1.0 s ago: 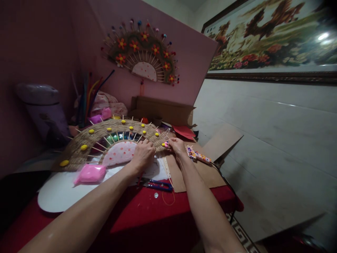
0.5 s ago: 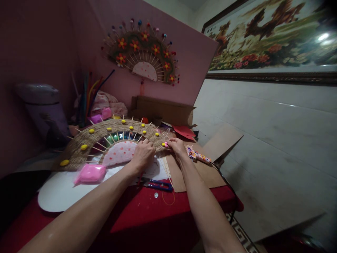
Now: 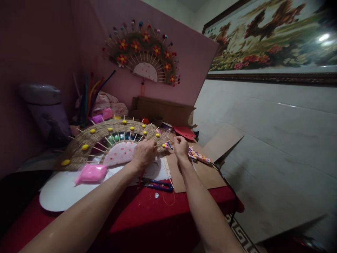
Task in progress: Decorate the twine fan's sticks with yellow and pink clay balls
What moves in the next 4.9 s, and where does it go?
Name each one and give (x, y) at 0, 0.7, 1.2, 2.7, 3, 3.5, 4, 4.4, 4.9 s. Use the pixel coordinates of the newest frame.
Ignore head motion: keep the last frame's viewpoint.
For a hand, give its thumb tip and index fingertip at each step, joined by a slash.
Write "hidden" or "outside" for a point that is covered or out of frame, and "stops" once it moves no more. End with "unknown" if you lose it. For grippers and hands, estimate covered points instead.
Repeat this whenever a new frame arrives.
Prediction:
small pink clay ball: hidden hidden hidden (165, 140) (160, 141) (159, 142) (158, 141) (162, 140) (158, 141)
left hand: (155, 148)/(156, 148) (153, 132)/(157, 136) (158, 136)/(154, 140) (157, 136)/(153, 138) (161, 138)/(155, 147) (161, 139)/(159, 146) (161, 139)/(159, 144) (161, 143)/(159, 142) (161, 141)/(157, 145)
right hand: (174, 137)/(173, 138) (154, 145)/(153, 143) (158, 142)/(158, 143) (166, 138)/(165, 141) (161, 139)/(161, 141) (160, 140)/(161, 143) (159, 140)/(160, 141) (161, 140)/(161, 139) (158, 142)/(157, 141)

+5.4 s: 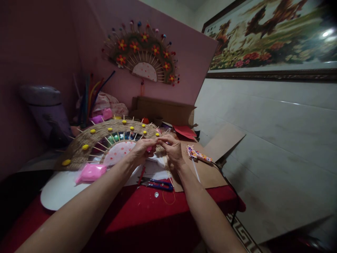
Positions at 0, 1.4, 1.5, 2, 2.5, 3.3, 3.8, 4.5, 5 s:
right hand: (158, 141)/(157, 139) (159, 140)/(159, 140) (160, 139)/(159, 139) (159, 140)/(159, 141) (158, 141)/(159, 140) (159, 139)/(159, 140) (160, 139)/(159, 141) (159, 139)/(159, 141) (180, 133)/(177, 137)

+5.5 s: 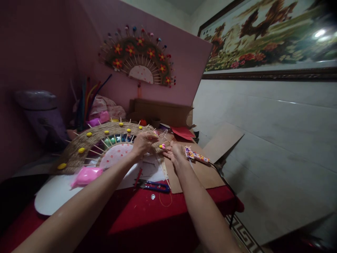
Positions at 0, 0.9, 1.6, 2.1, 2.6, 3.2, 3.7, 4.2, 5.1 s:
small pink clay ball: (158, 138) (162, 143) stops
left hand: (159, 140)/(159, 139) (160, 141)/(160, 142) (160, 142)/(161, 143) (158, 145)/(159, 143) (160, 147)/(160, 143) (159, 146)/(158, 144) (158, 147)/(162, 142) (160, 147)/(158, 146) (161, 148)/(161, 144)

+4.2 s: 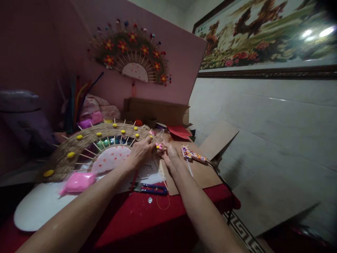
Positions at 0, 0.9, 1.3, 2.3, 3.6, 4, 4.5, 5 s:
left hand: (156, 148)/(154, 147) (157, 149)/(157, 144) (156, 148)/(155, 146) (157, 148)/(158, 147) (155, 148)/(155, 146) (155, 146)/(158, 142) (152, 143)/(158, 136) (149, 137)/(146, 135)

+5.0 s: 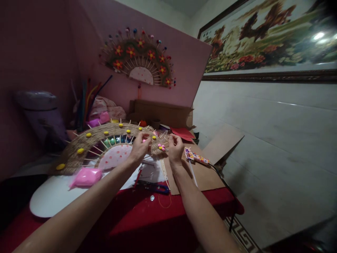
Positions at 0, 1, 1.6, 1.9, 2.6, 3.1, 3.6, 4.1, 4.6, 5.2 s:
pink clay lump: (144, 141) (153, 144) (152, 145) (150, 147) (145, 149) (146, 151) stops
left hand: (153, 137)/(150, 135) (156, 139)/(151, 142) (154, 141)/(150, 141) (155, 141)/(152, 142) (151, 144)/(150, 141) (156, 140)/(154, 145) stops
right hand: (170, 136)/(169, 136) (154, 144)/(153, 145) (153, 145)/(152, 144) (154, 144)/(153, 144) (156, 142)/(156, 144) (158, 140)/(159, 140) (157, 141)/(154, 139) (155, 143)/(154, 141) stops

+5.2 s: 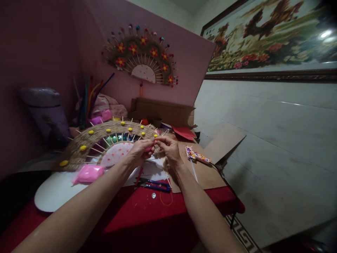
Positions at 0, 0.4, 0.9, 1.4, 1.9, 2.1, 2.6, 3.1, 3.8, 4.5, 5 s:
right hand: (156, 141)/(155, 140) (158, 139)/(156, 139) (157, 139)/(157, 142) (156, 140)/(156, 141) (156, 140)/(155, 141) (156, 140)/(155, 139) (156, 140)/(155, 140) (158, 139)/(156, 138) (156, 140)/(155, 140) (173, 139)/(171, 140) (166, 142)/(168, 142)

